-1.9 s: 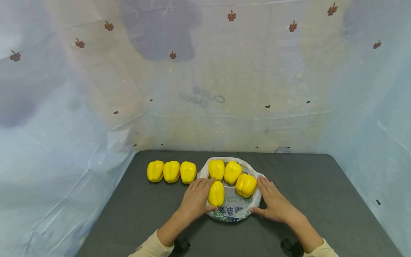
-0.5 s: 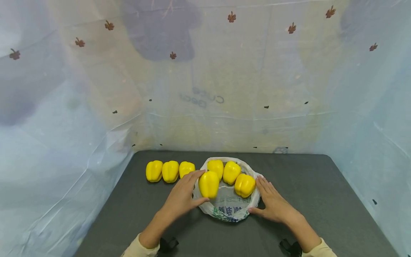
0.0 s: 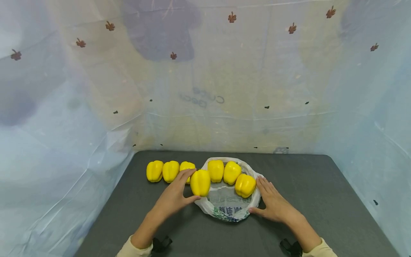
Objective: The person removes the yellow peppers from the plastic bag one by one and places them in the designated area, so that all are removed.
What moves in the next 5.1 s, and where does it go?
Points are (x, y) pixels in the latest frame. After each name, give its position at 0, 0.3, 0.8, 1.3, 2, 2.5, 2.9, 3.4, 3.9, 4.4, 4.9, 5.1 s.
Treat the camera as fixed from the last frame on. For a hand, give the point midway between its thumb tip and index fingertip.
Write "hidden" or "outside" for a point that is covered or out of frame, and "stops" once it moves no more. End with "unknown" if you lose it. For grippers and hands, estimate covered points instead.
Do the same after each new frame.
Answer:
yellow bell pepper: (200, 183) (195, 183) (188, 185) (183, 188) (183, 193) stops
left hand: (195, 185) (190, 185) (183, 186) (178, 189) (179, 194) (179, 194) (178, 195) (181, 192) (196, 188) (211, 189) (224, 189) (228, 188)

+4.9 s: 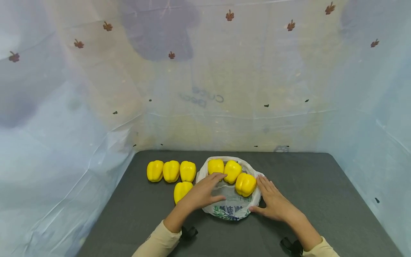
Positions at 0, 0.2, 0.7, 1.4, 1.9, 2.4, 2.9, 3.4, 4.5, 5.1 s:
yellow bell pepper: (245, 184) (245, 184) (245, 184) (245, 184) (246, 184) (246, 186) (244, 189) (243, 191) (232, 191) (220, 186)
left hand: (224, 188) (228, 187) (236, 185) (241, 183) (241, 183) (241, 184) (241, 187) (239, 191) (228, 191) (216, 187)

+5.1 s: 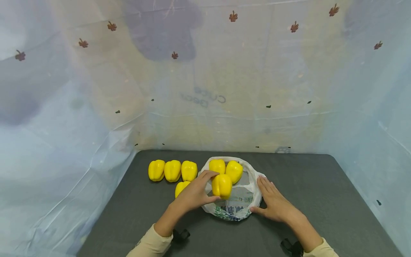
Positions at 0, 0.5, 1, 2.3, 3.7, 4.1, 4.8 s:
yellow bell pepper: (222, 186) (211, 182) (199, 179) (174, 177) (165, 189) stops
left hand: (217, 187) (206, 183) (194, 181) (169, 179) (160, 190) stops

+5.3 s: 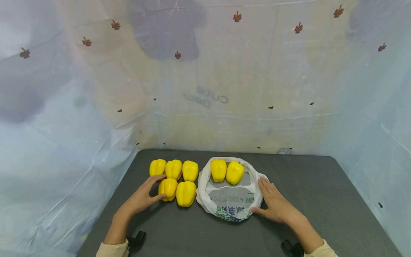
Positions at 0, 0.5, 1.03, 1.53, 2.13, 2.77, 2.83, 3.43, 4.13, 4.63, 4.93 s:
left hand: (163, 186) (175, 180) (190, 176) (204, 173) (217, 173) (226, 172) (227, 172) (230, 171) stops

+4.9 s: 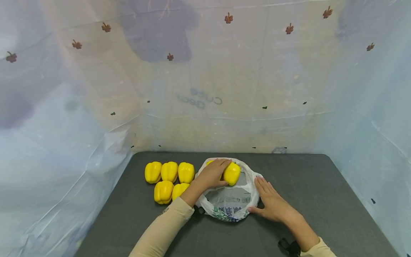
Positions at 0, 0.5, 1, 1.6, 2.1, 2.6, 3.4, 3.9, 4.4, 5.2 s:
yellow bell pepper: (232, 173) (231, 174) (230, 174) (225, 174) (216, 175) (207, 175) (190, 172) (180, 172) (169, 173) (152, 178)
left hand: (228, 172) (227, 173) (226, 173) (219, 174) (211, 175) (201, 174) (184, 172) (174, 172) (163, 174) (145, 179)

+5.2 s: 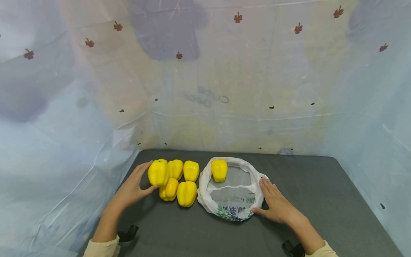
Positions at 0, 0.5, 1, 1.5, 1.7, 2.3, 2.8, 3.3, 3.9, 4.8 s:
yellow bell pepper: (159, 173) (150, 179) (149, 183) (149, 187) stops
left hand: (151, 176) (144, 180) (142, 185) (143, 188) (144, 188) (144, 188) (146, 186) (156, 178) (175, 172) (199, 169)

